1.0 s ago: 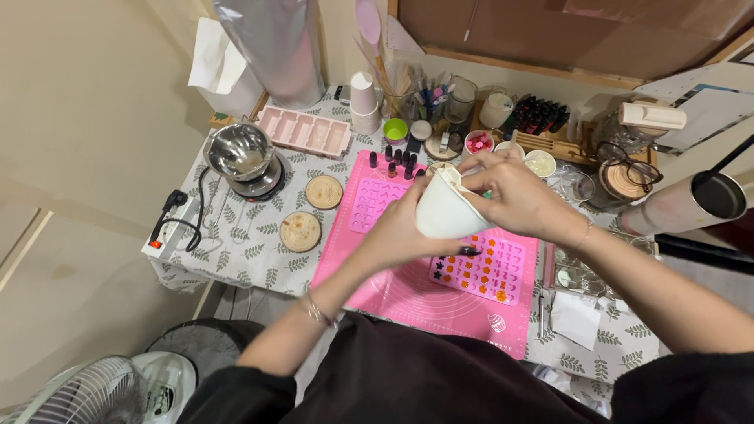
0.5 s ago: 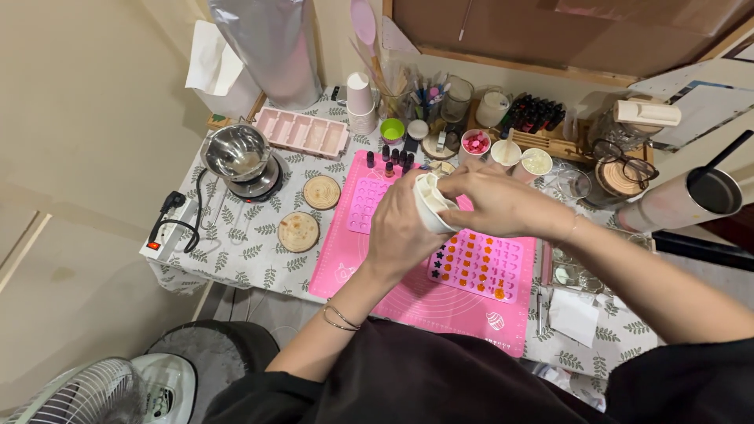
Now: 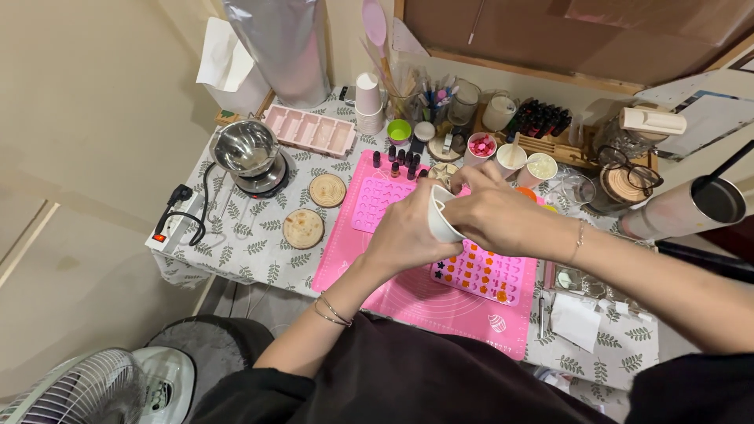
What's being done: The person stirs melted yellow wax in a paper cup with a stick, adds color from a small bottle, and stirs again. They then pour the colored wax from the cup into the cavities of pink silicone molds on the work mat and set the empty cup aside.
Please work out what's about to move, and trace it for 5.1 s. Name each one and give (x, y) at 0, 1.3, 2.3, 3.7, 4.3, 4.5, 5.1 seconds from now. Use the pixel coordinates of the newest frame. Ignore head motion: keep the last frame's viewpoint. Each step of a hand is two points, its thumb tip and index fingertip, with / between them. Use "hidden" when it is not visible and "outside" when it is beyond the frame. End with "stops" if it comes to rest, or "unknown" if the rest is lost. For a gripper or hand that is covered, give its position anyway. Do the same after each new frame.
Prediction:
white paper cup: (441, 217) (457, 202) (439, 232) (484, 250) (502, 262) (503, 282) (567, 360)
crumpled wax-stained paper cup: (443, 203) (489, 168) (538, 166) (530, 191) (552, 183) (567, 210) outside
left hand: (460, 244)/(443, 189) (435, 273)/(475, 235) (456, 251)/(436, 198) (492, 286)/(479, 186) (508, 301)/(496, 185) (503, 326)/(510, 209) (542, 393)/(613, 318)
right hand: (456, 235)/(451, 227) (519, 194)/(507, 180) (578, 174)/(578, 175) (582, 174)/(561, 161) (581, 174)/(564, 169) (598, 198)/(580, 202) outside/(743, 421)

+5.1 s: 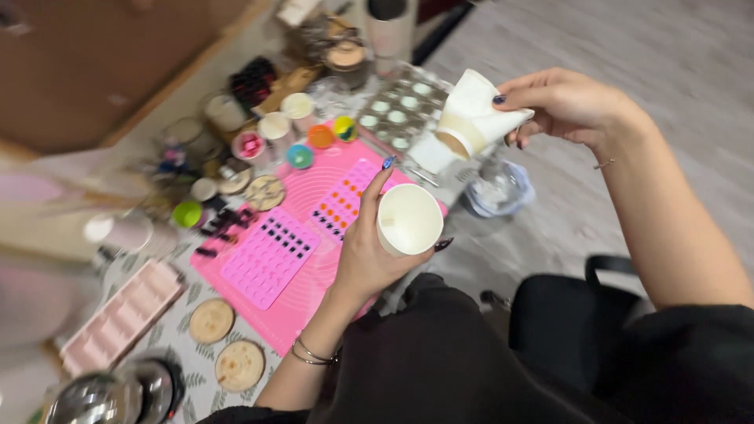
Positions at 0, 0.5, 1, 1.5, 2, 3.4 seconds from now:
white paper cup: (409, 219) (531, 170) (567, 144) (550, 143) (422, 205) (277, 274)
crumpled wax-stained paper cup: (476, 114) (646, 154) (624, 126) (624, 126) hidden hidden
left hand: (431, 250)/(385, 168) (555, 195)/(532, 142) (592, 167)/(567, 116) (576, 166)/(546, 114) (464, 220)/(395, 179) (295, 272)/(254, 267)
right hand: (503, 105)/(488, 110) (613, 183)/(610, 184) (540, 220)/(542, 229) (603, 132)/(575, 138) (450, 167)/(444, 172) (296, 295)/(242, 258)

